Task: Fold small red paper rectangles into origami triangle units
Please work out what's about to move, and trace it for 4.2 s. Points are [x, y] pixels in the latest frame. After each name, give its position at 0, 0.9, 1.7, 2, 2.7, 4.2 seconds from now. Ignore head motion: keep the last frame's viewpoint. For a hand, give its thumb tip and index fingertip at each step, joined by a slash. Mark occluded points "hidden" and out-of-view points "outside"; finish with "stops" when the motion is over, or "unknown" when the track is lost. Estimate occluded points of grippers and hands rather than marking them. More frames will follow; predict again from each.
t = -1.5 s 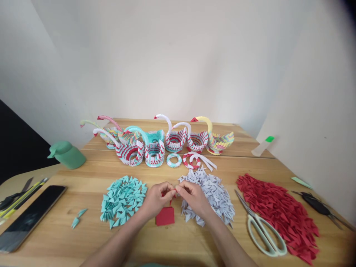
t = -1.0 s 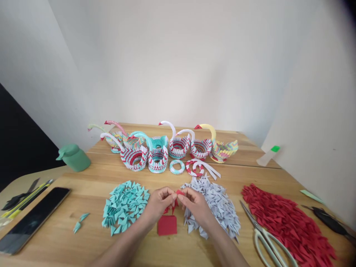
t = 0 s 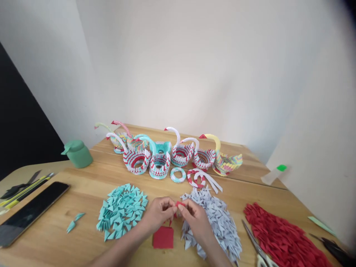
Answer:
left hand: [180, 206]/[174, 212] [177, 205]/[177, 211] [176, 203]/[174, 211] [177, 202]/[174, 208] [178, 208]/[177, 203] [175, 206]/[178, 208]
right hand: [179, 203]/[182, 214] [180, 203]/[182, 214] [183, 201]/[182, 212] [183, 200]/[180, 208] [180, 203]/[179, 203] [181, 204]/[177, 203]

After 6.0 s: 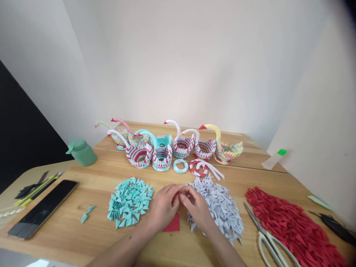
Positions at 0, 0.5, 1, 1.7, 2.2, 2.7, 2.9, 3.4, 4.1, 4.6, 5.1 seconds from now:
small folded red paper piece: [177, 196] [180, 194] [180, 195] [176, 195] [178, 194] [185, 192] [184, 190] [184, 191] [178, 189] [181, 193] [179, 193]
left hand: [176, 197]/[185, 188] [178, 195]/[181, 186] [178, 197]/[184, 186] [176, 197]/[184, 186] [177, 197]/[184, 186] [180, 197]/[187, 187] [178, 193]/[182, 184] [182, 196]/[189, 193] [177, 190]/[178, 195] [179, 190]/[179, 198] [179, 189]/[178, 192]
right hand: [182, 193]/[179, 194] [185, 195]/[179, 194] [184, 195]/[182, 197] [182, 194]/[178, 193] [183, 193]/[180, 191] [184, 190]/[185, 193] [186, 188]/[187, 190] [186, 195]/[182, 185] [181, 195]/[178, 188] [183, 191]/[181, 193] [182, 192]/[180, 195]

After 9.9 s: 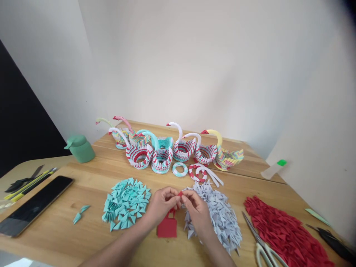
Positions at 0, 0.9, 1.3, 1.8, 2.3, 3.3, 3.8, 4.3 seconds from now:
small folded red paper piece: [180, 194] [181, 197] [181, 199] [184, 196] [181, 199] [186, 206] [191, 218] [189, 222]
white-handled scissors: [263, 245] [263, 245] [263, 245] [263, 245] [263, 245] [229, 231] [209, 223] [200, 219]
left hand: [182, 197]/[179, 199] [180, 198]/[183, 197] [181, 200]/[183, 199] [182, 197]/[184, 198] [179, 198]/[181, 198] [186, 206]/[187, 206] [190, 217]/[189, 218] [189, 221]/[188, 225]
right hand: [183, 195]/[181, 197] [185, 199]/[181, 194] [185, 198]/[181, 199] [189, 199]/[184, 197] [184, 199]/[182, 200] unknown

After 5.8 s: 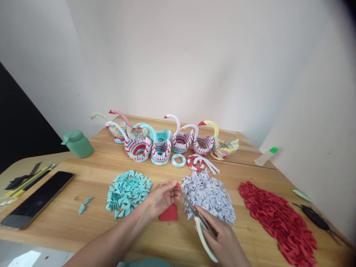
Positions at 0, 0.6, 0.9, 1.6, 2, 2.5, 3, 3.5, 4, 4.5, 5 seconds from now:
small folded red paper piece: [177, 186] [181, 190] [180, 189] [181, 188] [182, 187] [182, 190] [182, 190] [181, 187] [177, 183] [179, 188] [183, 193]
white-handled scissors: [197, 220] [204, 224] [203, 226] [201, 223] [198, 220] [200, 222] [201, 222] [201, 219] [260, 232] [259, 231] [258, 229]
left hand: [177, 182]/[178, 186] [181, 186]/[180, 188] [179, 184]/[178, 187] [180, 184]/[179, 186] [181, 186]/[183, 183] [183, 187]/[184, 189] [183, 186]/[183, 189] [180, 183]/[181, 187] [177, 181]/[177, 182] [180, 184]/[180, 185] [183, 191]/[182, 191]
right hand: [202, 226]/[193, 207] [198, 227]/[192, 211] [196, 230]/[192, 212] [202, 227]/[195, 210] [203, 225]/[194, 206] [198, 226]/[193, 211] [198, 224]/[193, 210] [201, 225]/[195, 210] [264, 237]/[256, 221] unknown

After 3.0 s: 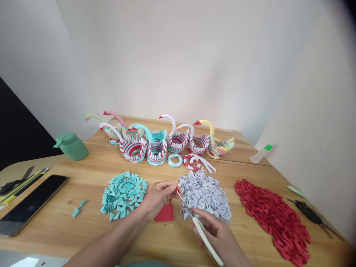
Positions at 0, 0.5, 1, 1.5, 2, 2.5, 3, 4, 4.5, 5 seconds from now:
small folded red paper piece: [177, 190] [176, 187] [172, 183] [174, 188] [178, 193] [179, 197] [179, 196] [182, 193] stops
white-handled scissors: [196, 221] [195, 219] [255, 230] [254, 229] stops
left hand: [177, 186]/[178, 189] [175, 183]/[176, 186] [172, 181]/[172, 182] [175, 184]/[175, 185] [178, 191]/[177, 191] [178, 193]/[177, 195] [179, 194]/[179, 196] stops
right hand: [192, 224]/[189, 210] [196, 225]/[191, 209] [260, 234]/[251, 218] unknown

